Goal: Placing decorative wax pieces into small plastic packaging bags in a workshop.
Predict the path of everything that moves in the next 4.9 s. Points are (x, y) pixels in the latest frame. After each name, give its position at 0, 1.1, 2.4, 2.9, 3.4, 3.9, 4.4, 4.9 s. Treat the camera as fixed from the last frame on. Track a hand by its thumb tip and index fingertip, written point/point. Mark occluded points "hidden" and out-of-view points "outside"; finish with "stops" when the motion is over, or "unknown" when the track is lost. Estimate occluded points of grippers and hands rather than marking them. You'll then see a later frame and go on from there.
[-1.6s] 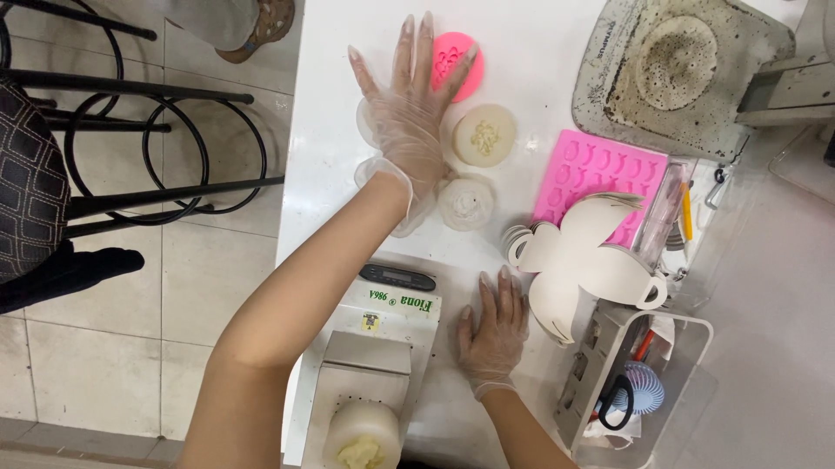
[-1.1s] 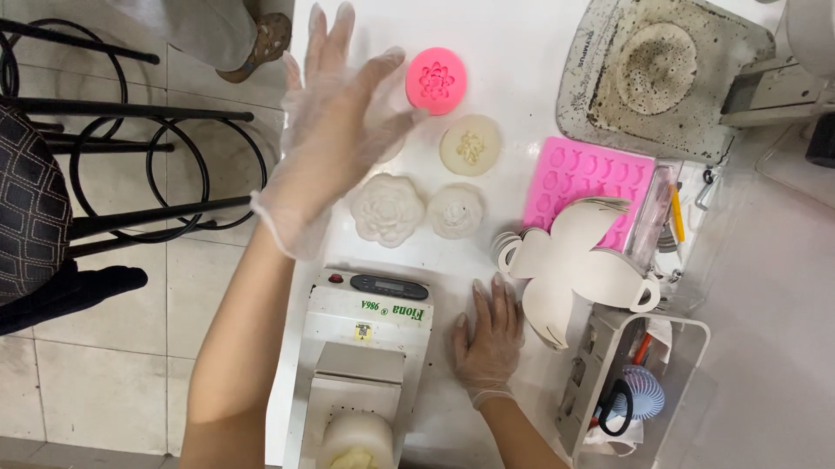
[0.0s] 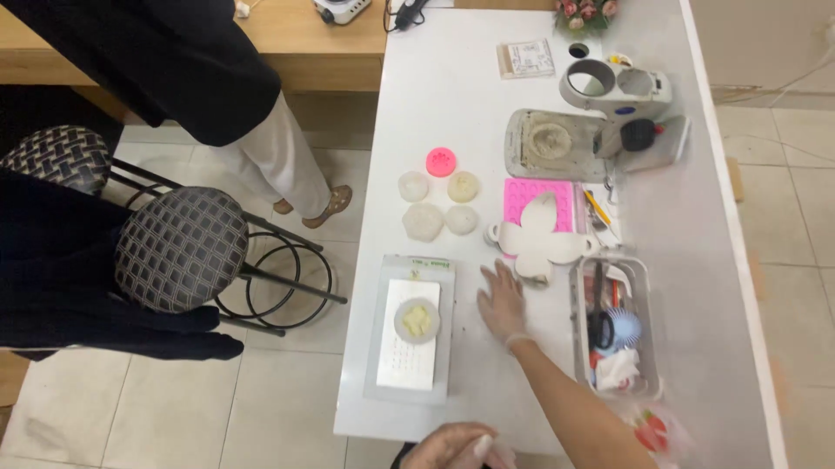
right hand: (479, 292)/(485, 267) outside outside outside/(445, 446) (455, 409)/(447, 390) (445, 349)/(438, 335) (443, 310)/(435, 301) (414, 298)/(421, 268)

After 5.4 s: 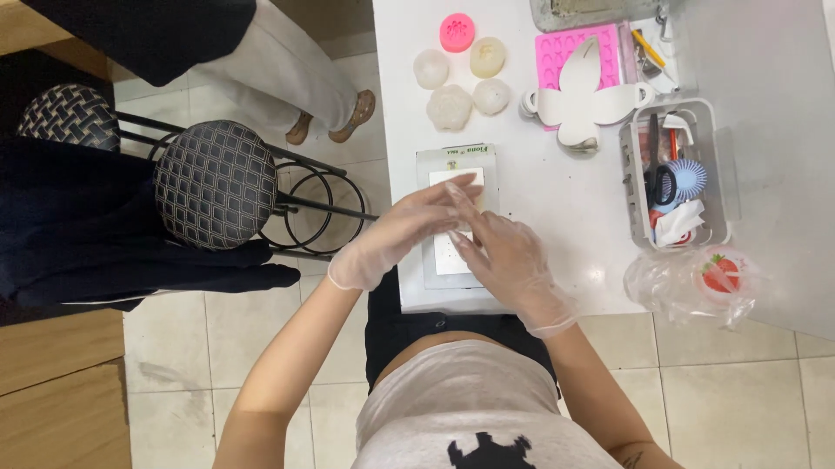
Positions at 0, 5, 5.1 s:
left hand: (452, 212)/(469, 171) outside outside
right hand: (463, 237)/(463, 184) outside outside

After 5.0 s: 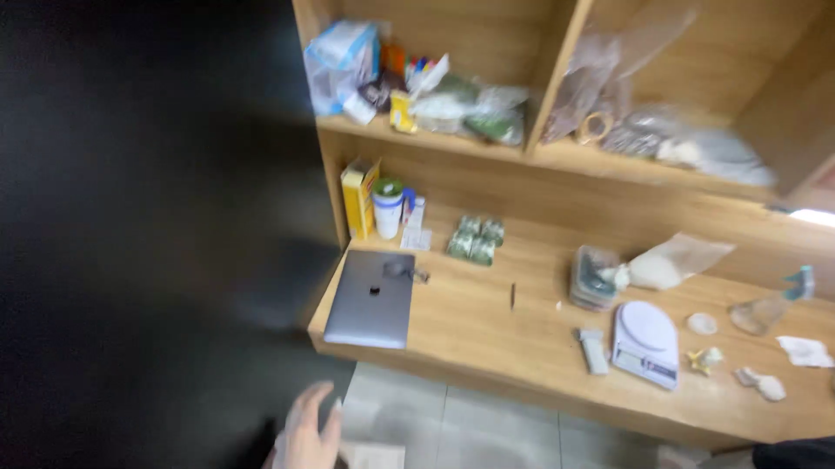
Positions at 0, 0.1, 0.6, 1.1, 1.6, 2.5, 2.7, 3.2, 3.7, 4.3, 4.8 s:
left hand: (342, 399)/(332, 377) (321, 390)/(310, 370) (268, 414)/(256, 398) (275, 430)/(264, 412) outside outside outside unknown
right hand: (661, 443)/(657, 424) (617, 429)/(616, 412) (465, 418)/(462, 407) (471, 436)/(468, 423) outside outside unknown

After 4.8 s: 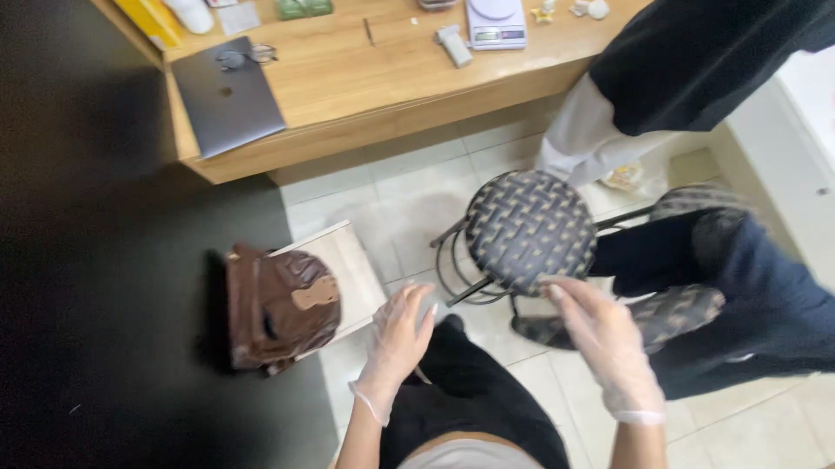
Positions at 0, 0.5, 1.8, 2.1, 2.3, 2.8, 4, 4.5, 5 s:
white figurine candle on yellow star base: (543, 12) hidden (506, 0) outside (550, 8) (686, 468) outside outside outside
left hand: (435, 320)/(429, 295) (466, 214)/(469, 200) (507, 7)/outside outside outside outside outside outside outside
right hand: (558, 303)/(551, 293) (513, 274)/(513, 261) unknown

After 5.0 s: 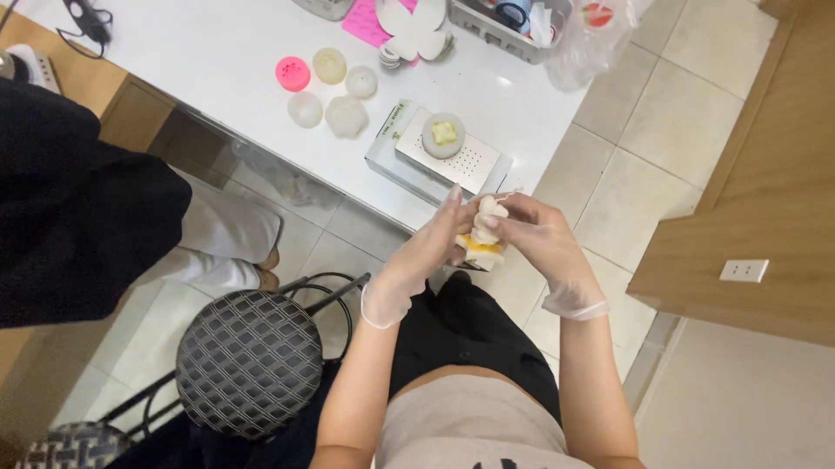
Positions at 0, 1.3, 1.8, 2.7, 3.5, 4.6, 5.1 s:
white figurine candle on yellow star base: (485, 232) (483, 88) (468, 73) stops
left hand: (452, 189)/(490, 201) outside outside outside outside outside outside
right hand: (490, 211)/(487, 198) (471, 71)/(494, 55) (558, 24)/(538, 43) outside outside outside outside

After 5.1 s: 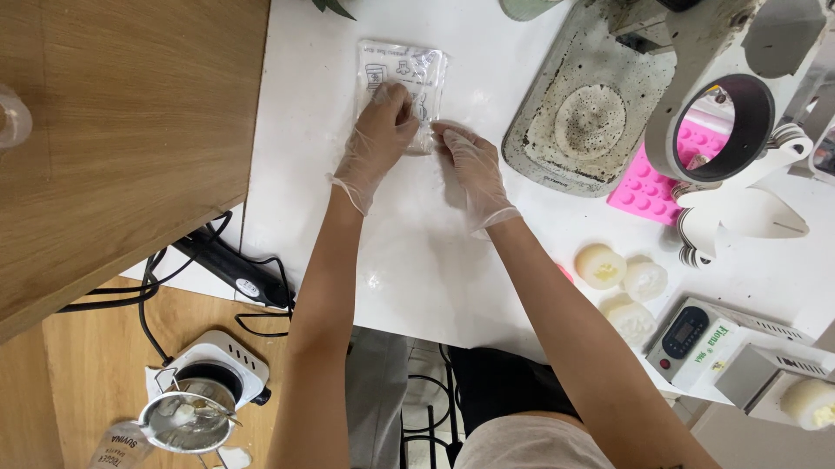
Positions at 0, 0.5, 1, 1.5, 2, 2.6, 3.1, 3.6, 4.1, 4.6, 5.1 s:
small printed clear plastic bag: (403, 94) (407, 90) (451, 106) (570, 238) (684, 357) outside outside outside outside outside outside
left hand: (413, 117)/(404, 110) (417, 117)/(405, 111) (415, 122)/(402, 112) (581, 244)/(582, 155) (642, 314)/(637, 313) outside/(820, 426) outside outside outside outside outside
right hand: (446, 131)/(434, 125) (420, 124)/(426, 120) (490, 123)/(484, 134) (630, 243)/(608, 235) (746, 347)/(718, 332) outside outside outside outside outside outside

